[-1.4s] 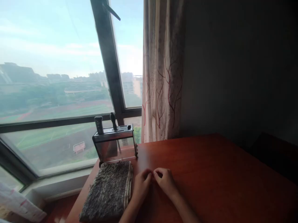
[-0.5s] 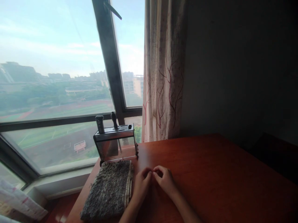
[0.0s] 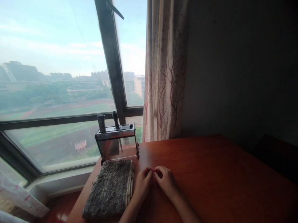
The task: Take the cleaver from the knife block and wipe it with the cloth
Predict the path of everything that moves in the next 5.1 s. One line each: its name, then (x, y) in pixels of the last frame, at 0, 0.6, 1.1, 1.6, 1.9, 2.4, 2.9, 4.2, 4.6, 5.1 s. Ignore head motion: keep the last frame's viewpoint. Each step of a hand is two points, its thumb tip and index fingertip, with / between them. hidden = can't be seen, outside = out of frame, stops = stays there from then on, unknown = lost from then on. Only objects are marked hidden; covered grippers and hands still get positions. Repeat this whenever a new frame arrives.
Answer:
gray folded cloth: (111, 188) (111, 188) (111, 188) (111, 188) (111, 188) (111, 188) (111, 188) (155, 188) stops
left hand: (153, 171)/(155, 172) (154, 172)/(158, 172) (153, 174)/(156, 177) (154, 172)/(157, 177) (154, 173)/(156, 177) (153, 174)/(157, 173) (123, 169)/(123, 162) (153, 179)/(149, 169) (120, 158)/(112, 152) (105, 147)/(96, 138)
right hand: (156, 173)/(153, 174) (154, 169)/(152, 172) (153, 170)/(153, 173) (154, 170)/(154, 175) (154, 170)/(154, 175) (154, 170)/(153, 172) (154, 170)/(153, 172) (162, 170)/(160, 159) (159, 156)/(158, 146) (131, 145)/(136, 129)

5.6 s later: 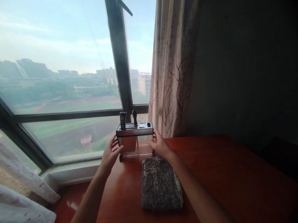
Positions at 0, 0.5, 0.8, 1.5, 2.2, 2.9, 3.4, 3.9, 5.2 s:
gray folded cloth: (161, 183) (161, 183) (161, 183) (161, 183) (161, 183) (161, 179) (159, 178) (157, 180) (156, 175)
metal-framed knife block: (136, 141) (153, 139) (155, 138) stops
black-handled cleaver: (128, 138) (146, 137) (148, 136) stops
left hand: (123, 144)/(117, 134) (142, 145)/(136, 134) (145, 143)/(139, 132) (146, 150)/(139, 139) (144, 158)/(136, 152) (150, 164)/(150, 158) (148, 168)/(149, 161) (146, 164)/(147, 159) (153, 112)/(149, 113)

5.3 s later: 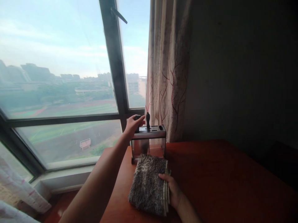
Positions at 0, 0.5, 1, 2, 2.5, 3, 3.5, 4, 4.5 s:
gray folded cloth: (149, 184) (149, 185) (149, 184) (153, 177) (158, 173) (159, 176) (161, 176) (164, 170) (162, 170)
black-handled cleaver: (141, 141) (140, 139) (140, 124) (140, 121) (147, 157) (152, 165) (153, 166) (159, 166) (161, 168)
left hand: (145, 116)/(142, 119) (145, 114)/(142, 118) (139, 99)/(136, 104) (114, 91)/(113, 99) (120, 146)/(119, 150) (125, 167)/(127, 161) (127, 168)/(137, 164) (137, 171)/(141, 168) (140, 173)/(146, 172)
right hand: (159, 175)/(153, 177) (159, 175)/(153, 177) (158, 175)/(152, 176) (163, 171)/(156, 170) (171, 165)/(160, 162) (170, 167)/(162, 163) (171, 166)/(163, 162) (169, 170)/(163, 164) (169, 167)/(163, 162)

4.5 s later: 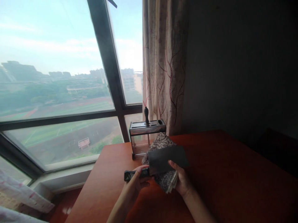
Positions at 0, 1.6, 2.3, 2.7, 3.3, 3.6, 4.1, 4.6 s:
gray folded cloth: (163, 164) hidden (156, 168) (166, 158) (157, 167) (165, 162) (158, 168) (180, 156)
black-handled cleaver: (162, 161) (151, 159) (153, 166) (153, 162) (152, 164) (150, 163) (152, 165) (150, 162)
left hand: (142, 168)/(147, 166) (132, 167)/(137, 165) (138, 173)/(143, 169) (135, 172)/(141, 168) (134, 170)/(141, 168) (132, 168)/(139, 167) (135, 170)/(142, 166) (132, 169)/(140, 166)

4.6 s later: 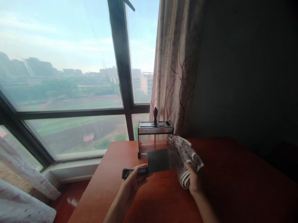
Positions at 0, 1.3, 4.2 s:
gray folded cloth: (187, 159) (171, 167) (180, 176)
black-handled cleaver: (157, 162) (170, 165) (158, 161)
left hand: (139, 167)/(146, 165) (145, 169)/(144, 159) (131, 163)/(135, 157)
right hand: (185, 163)/(187, 154) (187, 164)/(175, 156) (189, 160)/(178, 159)

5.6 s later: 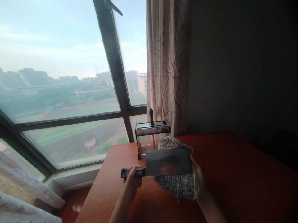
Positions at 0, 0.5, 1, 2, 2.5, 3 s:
gray folded cloth: (176, 170) (173, 173) (169, 176) (192, 156) (170, 160) (175, 158)
black-handled cleaver: (163, 164) (164, 168) (165, 167) (158, 160) (156, 162) (157, 163)

